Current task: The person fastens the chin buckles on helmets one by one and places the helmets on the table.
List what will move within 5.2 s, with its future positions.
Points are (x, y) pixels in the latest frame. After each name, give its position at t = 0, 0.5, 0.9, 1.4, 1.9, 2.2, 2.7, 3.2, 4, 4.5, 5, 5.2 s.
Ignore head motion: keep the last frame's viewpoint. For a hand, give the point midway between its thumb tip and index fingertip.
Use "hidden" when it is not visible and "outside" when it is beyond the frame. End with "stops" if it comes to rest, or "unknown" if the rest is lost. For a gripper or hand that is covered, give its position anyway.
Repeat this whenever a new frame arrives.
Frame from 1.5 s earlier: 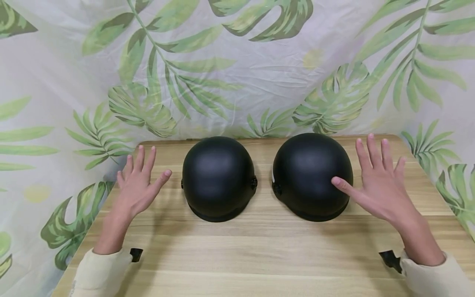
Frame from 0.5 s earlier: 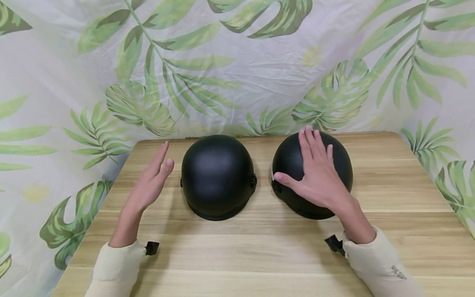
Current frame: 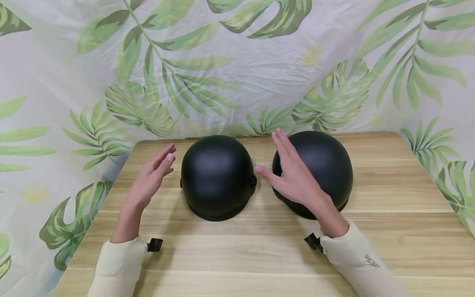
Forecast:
black helmet: (217, 177) (217, 177) (217, 177) (217, 177) (216, 176) (215, 176) (210, 173) (208, 172) (208, 167) (204, 165) (205, 163) (207, 162)
left hand: (167, 150) (169, 153) (170, 155) (177, 160) (178, 159) (177, 157) (173, 153) (171, 153) (170, 151) (164, 149) stops
right hand: (255, 150) (238, 153) (227, 156) (226, 158) (224, 160) (224, 160) (221, 161) (222, 159) (223, 156) stops

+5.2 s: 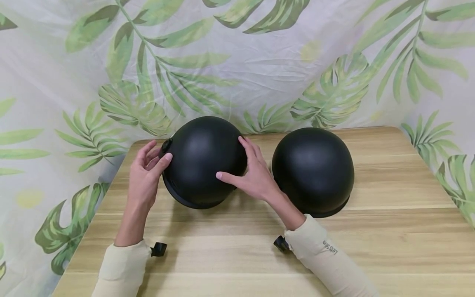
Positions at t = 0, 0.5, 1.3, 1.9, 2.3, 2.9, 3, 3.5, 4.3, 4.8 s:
black helmet: (204, 163) (204, 161) (206, 158) (205, 158) (210, 164) (214, 158) (214, 157) (217, 156) (219, 160) (219, 161)
left hand: (157, 147) (160, 147) (163, 147) (181, 156) (182, 158) (167, 153) (169, 154) stops
right hand: (221, 154) (221, 155) (225, 154) (216, 159) (221, 154) (229, 146) (229, 145) (238, 143) (245, 149) (246, 150)

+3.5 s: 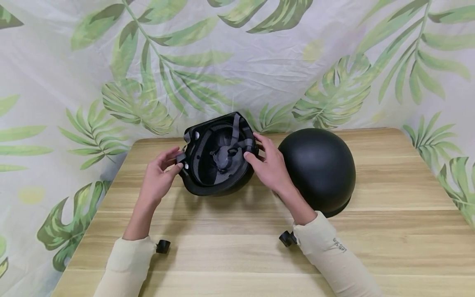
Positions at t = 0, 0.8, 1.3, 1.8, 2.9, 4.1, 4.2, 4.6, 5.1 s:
right hand: (240, 142) (247, 148) (248, 150) (247, 151) (210, 145) (209, 146) (208, 146) (203, 146) (203, 154)

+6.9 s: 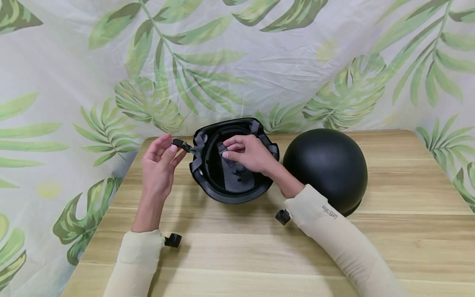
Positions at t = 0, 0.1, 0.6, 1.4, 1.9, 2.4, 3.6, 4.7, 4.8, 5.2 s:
left hand: (167, 140) (165, 137) (160, 122) (198, 136) (208, 145) (201, 138) (208, 142) (215, 144) (215, 144) (217, 147)
right hand: (215, 150) (215, 147) (218, 146) (226, 148) (223, 151) (221, 152) (233, 142) (231, 143) stops

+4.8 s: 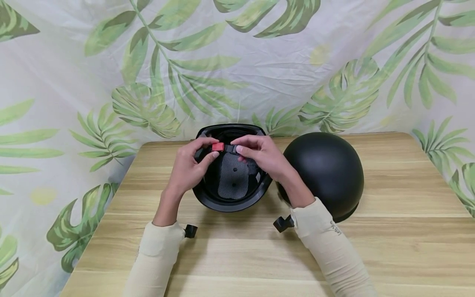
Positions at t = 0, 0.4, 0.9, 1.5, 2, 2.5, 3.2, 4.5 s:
left hand: (211, 148) (213, 151) (213, 150) (211, 149) (208, 149) (209, 150) (214, 155) (201, 150)
right hand: (226, 147) (226, 147) (226, 147) (224, 148) (223, 150) (223, 151) (220, 153) (241, 144)

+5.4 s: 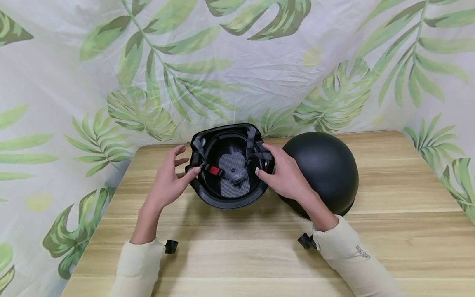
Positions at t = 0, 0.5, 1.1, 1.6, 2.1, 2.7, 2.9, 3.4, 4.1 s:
black helmet: (229, 166) (222, 164) (213, 159) (211, 159) (213, 157) (213, 159) (212, 159) (215, 160) (211, 162)
left hand: (184, 156) (178, 159) (169, 154) (166, 151) (172, 150) stops
right hand: (251, 156) (245, 157) (237, 155) (235, 160) (237, 161) (235, 166) (236, 167) (235, 169) (233, 175)

